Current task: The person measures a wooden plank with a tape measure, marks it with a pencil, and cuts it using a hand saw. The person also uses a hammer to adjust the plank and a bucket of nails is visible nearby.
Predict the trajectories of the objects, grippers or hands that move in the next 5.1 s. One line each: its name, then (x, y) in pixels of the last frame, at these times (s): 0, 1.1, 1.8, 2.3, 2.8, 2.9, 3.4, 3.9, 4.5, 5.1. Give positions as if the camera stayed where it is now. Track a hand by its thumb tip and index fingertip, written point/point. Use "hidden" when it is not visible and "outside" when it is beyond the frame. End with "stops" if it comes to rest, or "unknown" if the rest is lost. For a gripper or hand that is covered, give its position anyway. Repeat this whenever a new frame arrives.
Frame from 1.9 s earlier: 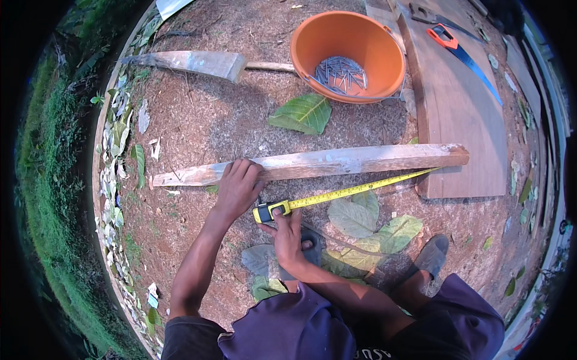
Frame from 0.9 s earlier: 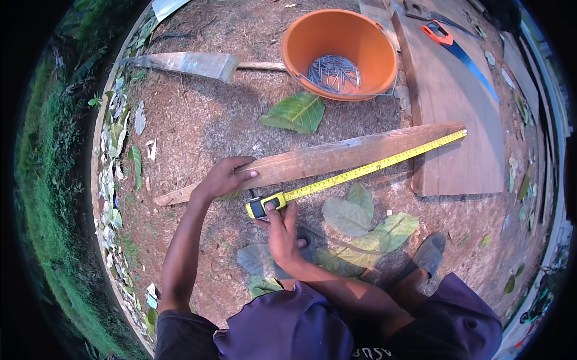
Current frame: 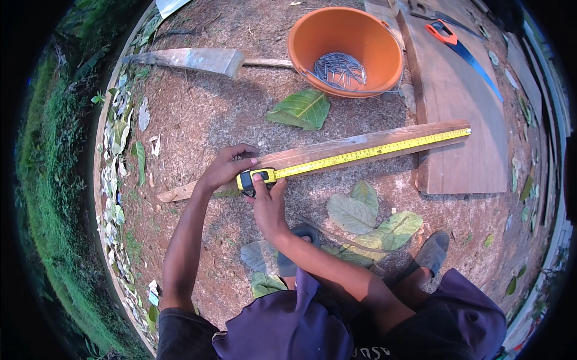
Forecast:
yellow and black tape measure: (254, 180) (256, 181) (256, 185) (256, 180) (253, 161) (255, 161) (253, 162) (253, 163) (253, 184) (332, 187)
left hand: (255, 161)/(257, 154) (293, 163)/(290, 147) (301, 166)/(295, 146) (300, 164)/(294, 146) (297, 153)/(294, 139) (297, 151)/(293, 138) (297, 153)/(292, 140) (297, 154)/(293, 139) (299, 150)/(294, 140) (298, 141)/(297, 141)
right hand: (258, 173)/(268, 171) (260, 173)/(269, 171) (262, 171)/(267, 167) (262, 164)/(266, 165) (260, 143)/(251, 148) (260, 143)/(251, 149) (259, 146)/(251, 153) (259, 149)/(261, 153) (256, 181)/(264, 179) (336, 190)/(344, 176)

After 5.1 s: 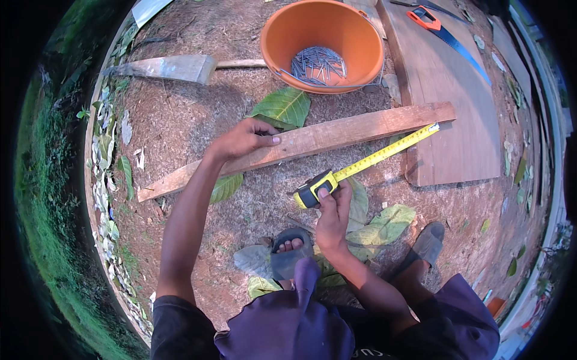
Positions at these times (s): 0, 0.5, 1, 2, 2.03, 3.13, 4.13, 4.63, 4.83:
long reddish-brown wooden plank: (305, 141) (302, 144) (317, 151) (306, 159) (307, 158) (304, 145) (308, 156) stops
yellow and black tape measure: (316, 189) (343, 191) (358, 188) stops
left hand: (279, 143)/(279, 142) (281, 146)/(278, 142) (281, 163)/(266, 151) (267, 185)/(248, 151) (266, 187)/(247, 150) (258, 172)/(247, 148) (261, 181)/(253, 164) stops
right hand: (321, 191)/(329, 175) (345, 186)/(358, 173) (346, 193)/(369, 180) (356, 156)/(356, 154) (356, 155)/(355, 155) (365, 134)/(364, 143) (367, 137)/(369, 145) stops

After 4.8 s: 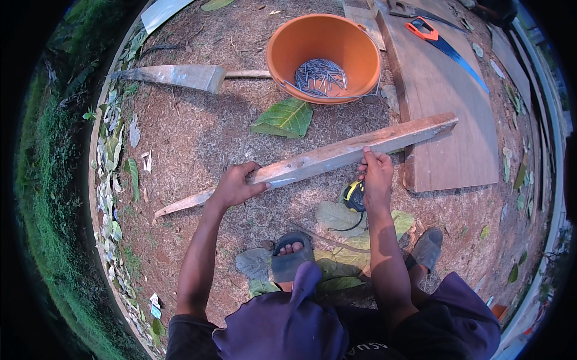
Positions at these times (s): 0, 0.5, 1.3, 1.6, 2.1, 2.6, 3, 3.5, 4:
long reddish-brown wooden plank: (311, 163) (311, 163) (313, 172) (310, 164) (318, 155) (308, 164) (303, 166) (284, 178) (269, 164)
wooden-handled hatchet hammer: (254, 74) (254, 74) (254, 74) (254, 74) (254, 74) (254, 74) (254, 74) (274, 73) (258, 82)
left hand: (266, 187)/(258, 174) (267, 187)/(258, 174) (268, 197)/(262, 179) (274, 192)/(268, 175) (286, 191)/(272, 158) (288, 190)/(276, 161) (292, 191)/(280, 161) (298, 187)/(287, 158) (295, 171)/(286, 153)
right hand: (367, 147)/(369, 155) (367, 147)/(368, 155) (374, 148)/(372, 154) (377, 142)/(378, 142) (372, 136)/(372, 136) (374, 139)/(378, 142) (325, 143)/(327, 134) (265, 77)/(277, 67) (254, 77)/(253, 80)

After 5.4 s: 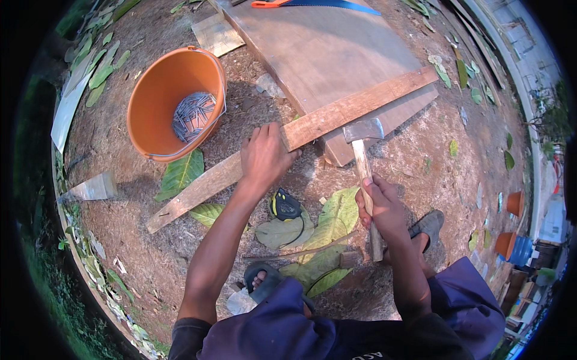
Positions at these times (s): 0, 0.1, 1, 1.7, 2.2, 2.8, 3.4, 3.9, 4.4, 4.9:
long reddish-brown wooden plank: (296, 133) (298, 135) (293, 140) (285, 145) (285, 145) (287, 141) (285, 129) (286, 129) (294, 123) (289, 128)
wooden-handled hatchet hammer: (365, 171) (364, 166) (342, 158) (411, 239) (415, 228) (353, 161) (352, 159) (345, 161) (381, 113) (341, 47)
left hand: (295, 153)/(276, 134) (296, 153)/(277, 134) (286, 154)/(276, 137) (280, 154)/(275, 141) (279, 153)/(276, 141) (258, 170)/(253, 141) (271, 164)/(256, 149) (271, 162)/(258, 151) (273, 163)/(257, 149) (278, 165)/(255, 148)
right hand: (365, 180)/(356, 177) (360, 179)/(354, 173) (347, 179)/(351, 176) (360, 211)/(355, 199) (379, 215)/(370, 184) (354, 171)/(351, 189) (354, 172)/(349, 184) (346, 175)/(344, 189) (376, 123)/(374, 128) (335, 41)/(333, 45)

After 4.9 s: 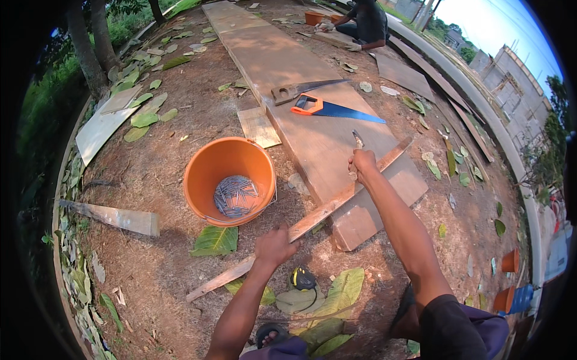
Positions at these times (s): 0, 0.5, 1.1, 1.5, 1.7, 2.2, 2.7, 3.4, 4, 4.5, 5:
long reddish-brown wooden plank: (312, 220) (314, 222) (307, 223) (304, 226) (306, 223) (304, 219) (310, 212) (320, 215) (323, 218) (326, 224) (300, 228)
wooden-handled hatchet hammer: (357, 157) (341, 154) stops
claw hammer with red and blue handle: hidden hidden hidden hidden hidden hidden hidden (381, 57) (381, 57) (368, 107) (373, 143)
left hand: (300, 247)/(282, 231) (303, 244)/(288, 233) (300, 241)/(284, 232) (302, 242)/(283, 235) (301, 242)/(283, 235) (298, 240)/(280, 231) (297, 239)/(283, 232) (297, 244)/(279, 236) (289, 252)/(271, 245) (290, 255)/(274, 246) (296, 246)/(280, 247)
right hand: (353, 151)/(350, 155) (343, 145)/(343, 150) (353, 106)/(362, 107) (366, 134)/(375, 133) (368, 137)/(376, 138) (370, 132)/(378, 134) (394, 118)/(397, 117) (404, 121)/(409, 118) (377, 112)/(374, 105) (365, 109)/(362, 108) (385, 141)/(385, 134)

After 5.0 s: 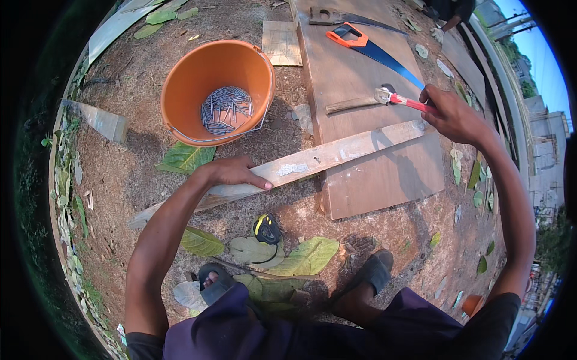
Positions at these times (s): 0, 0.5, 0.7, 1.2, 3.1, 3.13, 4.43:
long reddish-brown wooden plank: (284, 170) (258, 175) (251, 177) (253, 177) (287, 168) (288, 168) (306, 156)
claw hammer with red and blue handle: (415, 104) (299, 167) (272, 165) (325, 164) (303, 170) (297, 174) (319, 147)
left hand: (271, 190)/(257, 183) (239, 167)/(225, 163) (228, 169)/(219, 175) (225, 168)/(222, 174) (203, 178)/(199, 186) (202, 179)/(198, 188) (198, 180)/(193, 187)
right hand: (425, 111)/(428, 104) (352, 158)/(356, 151) (339, 158)/(344, 156) (368, 158)/(378, 158) (209, 229)/(231, 219) (210, 229)/(229, 219) (250, 179)/(262, 175)

